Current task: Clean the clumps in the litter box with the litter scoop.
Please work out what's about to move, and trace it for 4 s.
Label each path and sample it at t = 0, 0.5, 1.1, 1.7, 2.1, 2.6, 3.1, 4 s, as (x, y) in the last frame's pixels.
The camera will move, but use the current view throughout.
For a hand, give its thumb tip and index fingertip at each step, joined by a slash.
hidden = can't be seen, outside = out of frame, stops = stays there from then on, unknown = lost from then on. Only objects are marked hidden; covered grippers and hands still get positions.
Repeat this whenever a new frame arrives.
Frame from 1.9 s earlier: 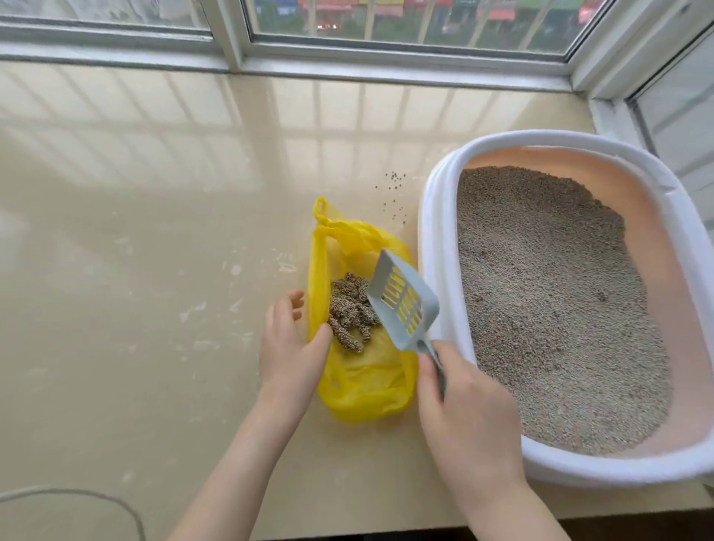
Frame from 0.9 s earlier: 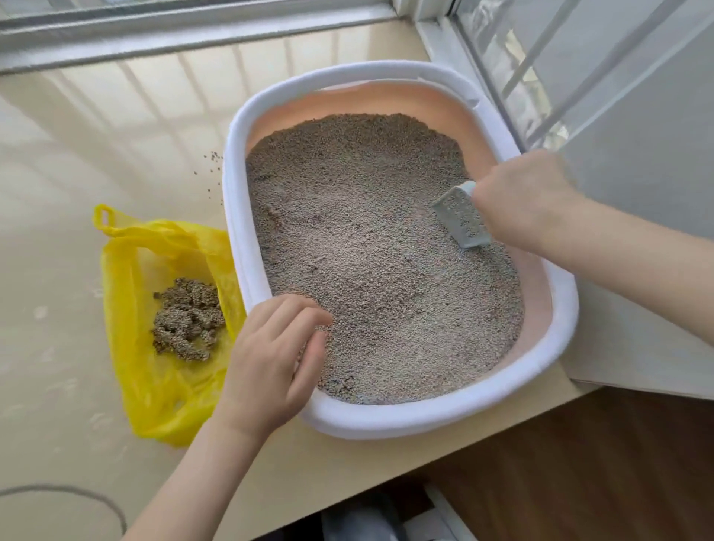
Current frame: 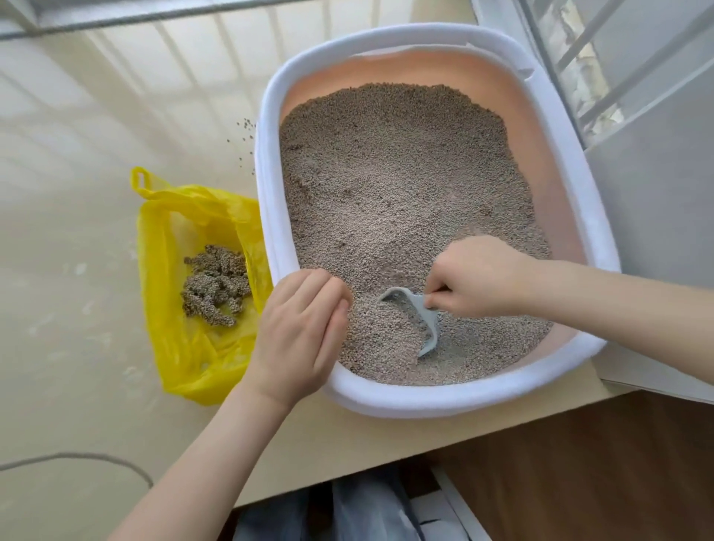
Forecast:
light blue litter scoop: (417, 316) (384, 321) (410, 235) (427, 142) (409, 136) (355, 157) (347, 183) (408, 227)
left hand: (336, 288)/(340, 304) (342, 289)/(344, 305) (326, 290)/(326, 299) (341, 257)/(335, 281) (343, 255)/(333, 279) (348, 256)/(337, 278) (349, 264)/(339, 283) (325, 311)/(322, 317)
right hand: (420, 293)/(445, 297) (396, 312)/(421, 341) (443, 245)/(448, 276) (466, 108)/(508, 130) (423, 113)/(442, 126) (357, 151)/(373, 166) (377, 181)/(374, 197) (448, 240)/(441, 262)

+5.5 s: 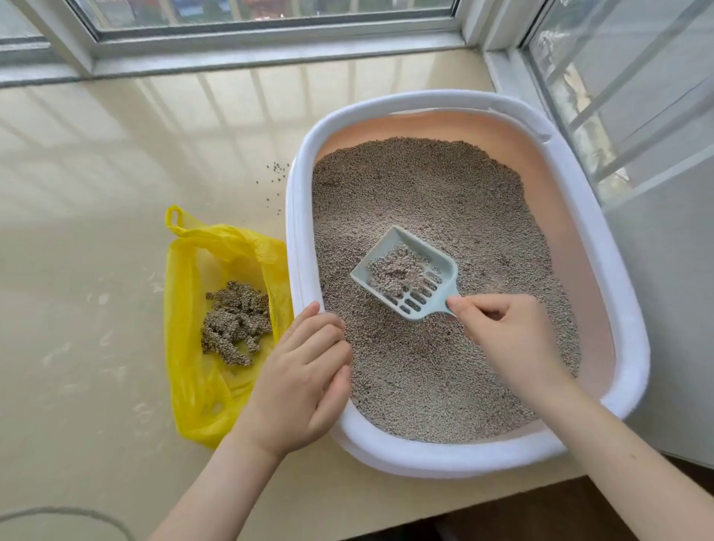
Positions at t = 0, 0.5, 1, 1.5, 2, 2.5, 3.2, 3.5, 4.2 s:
light blue litter scoop: (412, 277) (419, 277) (372, 272) (241, 318) (259, 318) (246, 305) (498, 262) (508, 178) (384, 175)
yellow plastic bag: (226, 328) (226, 328) (226, 328) (241, 332) (241, 328) (238, 330) (223, 329) stops
left hand: (344, 353)/(346, 361) (342, 353)/(345, 360) (279, 326)/(290, 312) (203, 360)/(172, 325) (184, 361)/(172, 320) (180, 344)/(162, 307) (312, 265)/(313, 232) (320, 271)/(315, 223) (332, 278)/(322, 217)
right hand: (452, 293)/(447, 321) (455, 304)/(454, 338) (412, 305)/(414, 343) (270, 375)/(273, 383) (300, 396)/(293, 358) (267, 363)/(264, 363) (529, 285)/(531, 305) (547, 166)/(551, 190) (389, 164)/(398, 180)

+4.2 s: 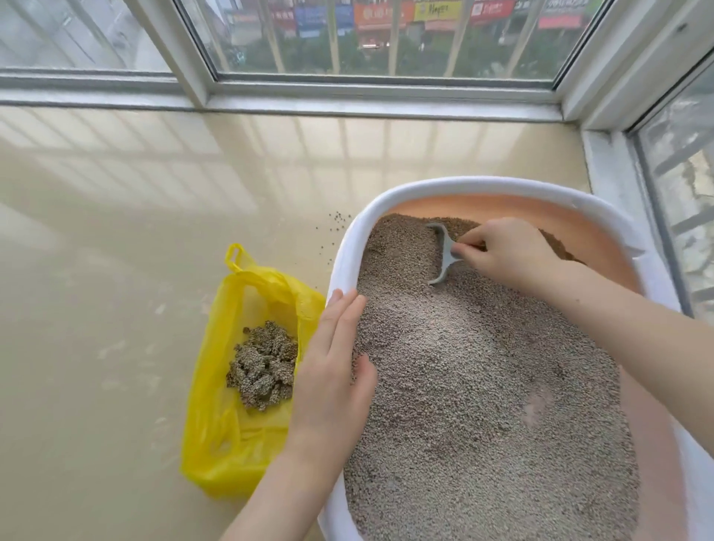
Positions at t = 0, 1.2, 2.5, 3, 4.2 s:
light blue litter scoop: (442, 253) (466, 321) (265, 371) (270, 370) (535, 460)
left hand: (361, 356)/(364, 296) (364, 352)/(363, 300) (199, 379)/(185, 346) (199, 388)/(188, 356) (342, 421)/(362, 418)
right hand: (449, 243)/(456, 260) (508, 347)/(493, 357) (281, 438)/(284, 439) (292, 445)/(291, 422) (570, 448)/(638, 475)

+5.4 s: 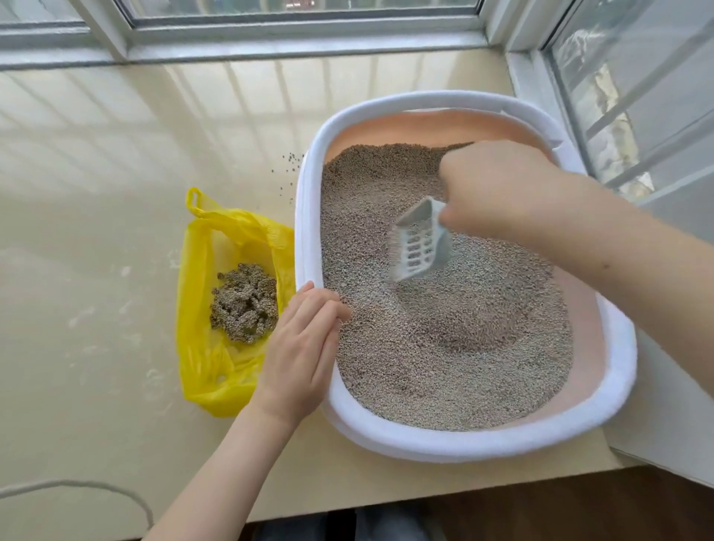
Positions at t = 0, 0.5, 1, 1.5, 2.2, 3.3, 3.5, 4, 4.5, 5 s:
light blue litter scoop: (422, 238) (424, 245) (392, 272) (374, 200) (404, 231) (383, 265) (413, 281) (519, 344) (398, 359) (391, 354)
left hand: (329, 312)/(343, 316) (327, 314)/(342, 318) (327, 314)/(342, 317) (328, 314)/(345, 317) (330, 315)/(347, 318) (329, 317)/(345, 319) (335, 318)/(346, 321) (344, 343)/(348, 329) (337, 338)/(349, 322) (336, 339)/(346, 325)
right hand: (447, 207)/(464, 205) (426, 217)/(450, 210) (417, 243)/(425, 244) (389, 171)/(396, 177) (433, 227)/(436, 242) (420, 265)/(417, 276) (451, 280)/(450, 292) (549, 333)/(575, 350) (411, 347)/(433, 366) (408, 335)/(430, 356)

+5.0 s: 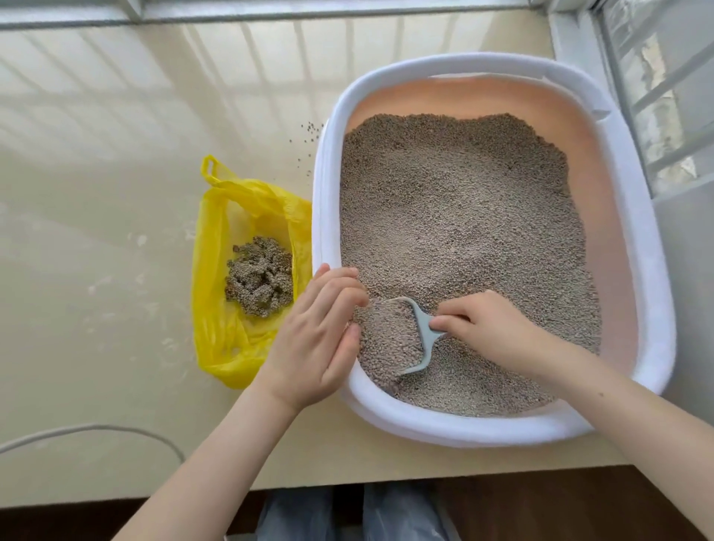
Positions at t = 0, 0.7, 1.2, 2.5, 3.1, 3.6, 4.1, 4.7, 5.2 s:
light blue litter scoop: (408, 335) (445, 298) (448, 284) (288, 268) (391, 207) (455, 155) (456, 277) (390, 249) (510, 260)
left hand: (353, 316)/(363, 303) (354, 315)/(365, 300) (360, 318)/(365, 303) (200, 291)/(194, 289) (250, 238)/(242, 217) (340, 232)/(353, 204) stops
right hand: (427, 317)/(449, 339) (497, 304)/(509, 336) (497, 298)/(504, 334) (315, 330)/(299, 314) (381, 284)/(368, 290) (483, 168)/(483, 147) (470, 307)/(468, 261) (415, 262)/(403, 240) (564, 290)/(543, 263)

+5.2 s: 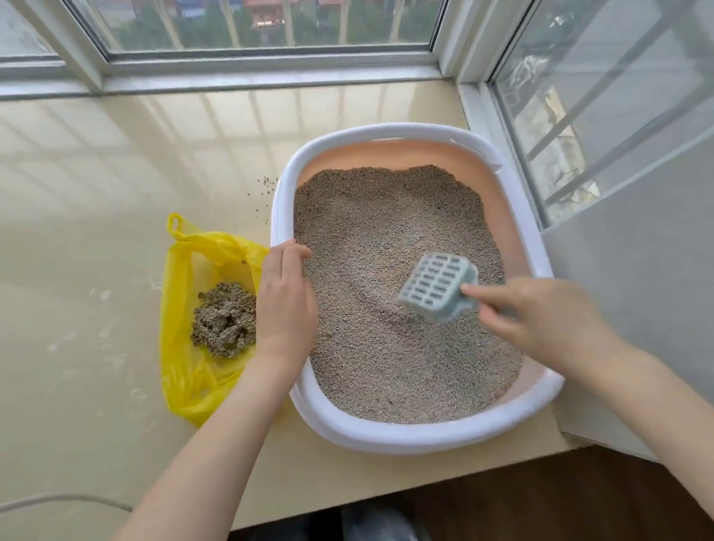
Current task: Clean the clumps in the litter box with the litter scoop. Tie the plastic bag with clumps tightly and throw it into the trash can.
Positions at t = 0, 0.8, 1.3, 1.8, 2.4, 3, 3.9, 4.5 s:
light blue litter scoop: (441, 287) (468, 347) (458, 351) (467, 340) (464, 351) stops
yellow plastic bag: (212, 321) (212, 321) (212, 321) (212, 321) (212, 321) (218, 320) (117, 298) hidden
left hand: (293, 278)/(306, 254) (297, 289)/(310, 264) (287, 327)/(299, 301) (328, 328)/(339, 299) (191, 310)/(196, 284) (158, 251)/(146, 211) outside unknown
right hand: (477, 308)/(460, 289) (496, 377)/(482, 349) (485, 372)/(477, 350) (487, 359)/(481, 345) (395, 335)/(389, 304) (221, 395)/(255, 389) (253, 277)/(242, 293) unknown

